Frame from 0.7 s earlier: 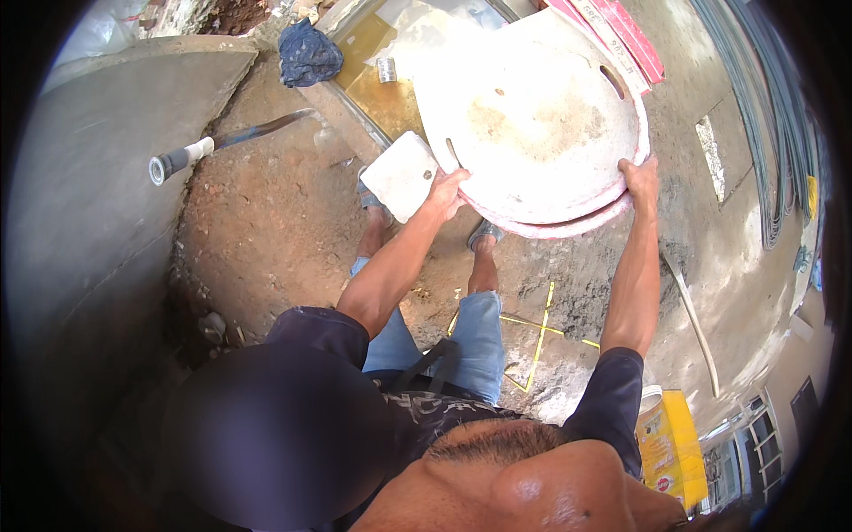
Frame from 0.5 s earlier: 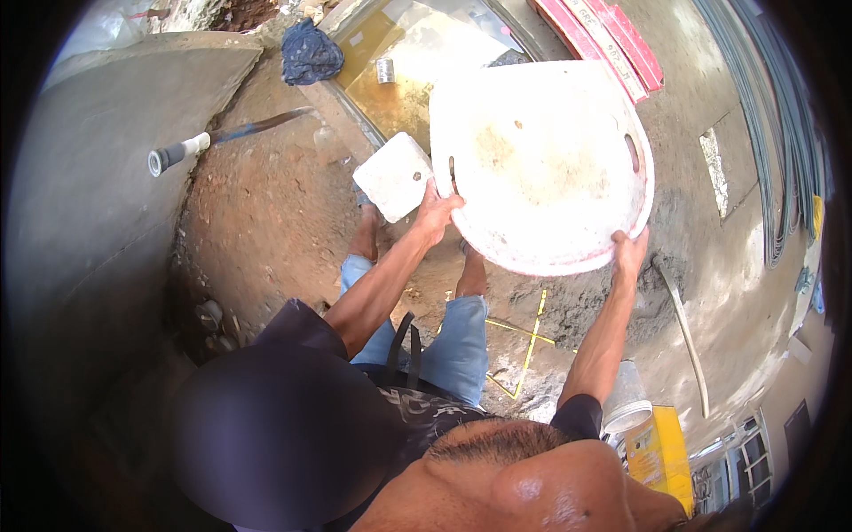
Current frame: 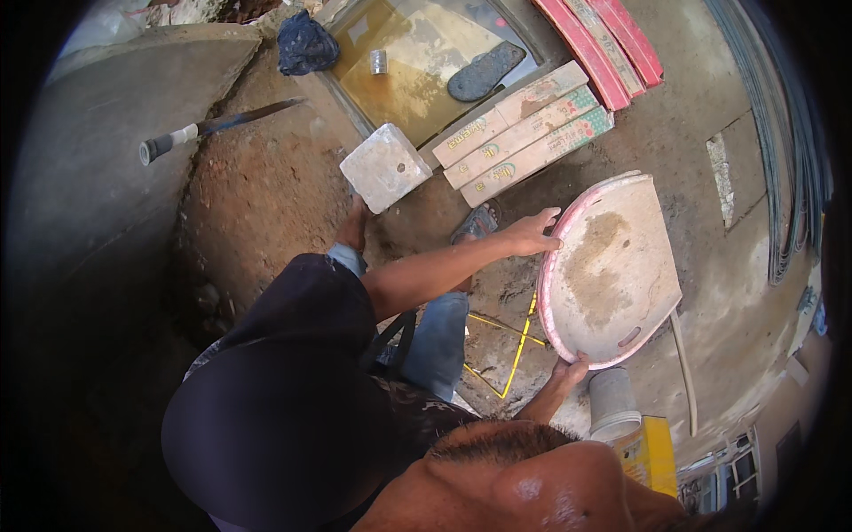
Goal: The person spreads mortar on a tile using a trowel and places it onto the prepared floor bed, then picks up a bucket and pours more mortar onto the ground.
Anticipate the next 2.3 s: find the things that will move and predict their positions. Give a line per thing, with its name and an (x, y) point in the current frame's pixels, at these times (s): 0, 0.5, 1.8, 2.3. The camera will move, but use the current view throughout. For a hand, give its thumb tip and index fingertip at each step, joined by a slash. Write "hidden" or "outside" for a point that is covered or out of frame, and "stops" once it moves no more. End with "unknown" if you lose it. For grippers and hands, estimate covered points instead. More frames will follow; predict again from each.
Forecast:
stacked white and pink plastic basins: (608, 270) (609, 217) hidden hidden
left hand: (554, 248)/(552, 213) (356, 235)/(352, 232) (328, 108)/(325, 123) (329, 110)/(326, 124)
right hand: (581, 349)/(588, 341) (594, 255)/(588, 250) (480, 79)/(507, 87) (389, 40)/(403, 36)

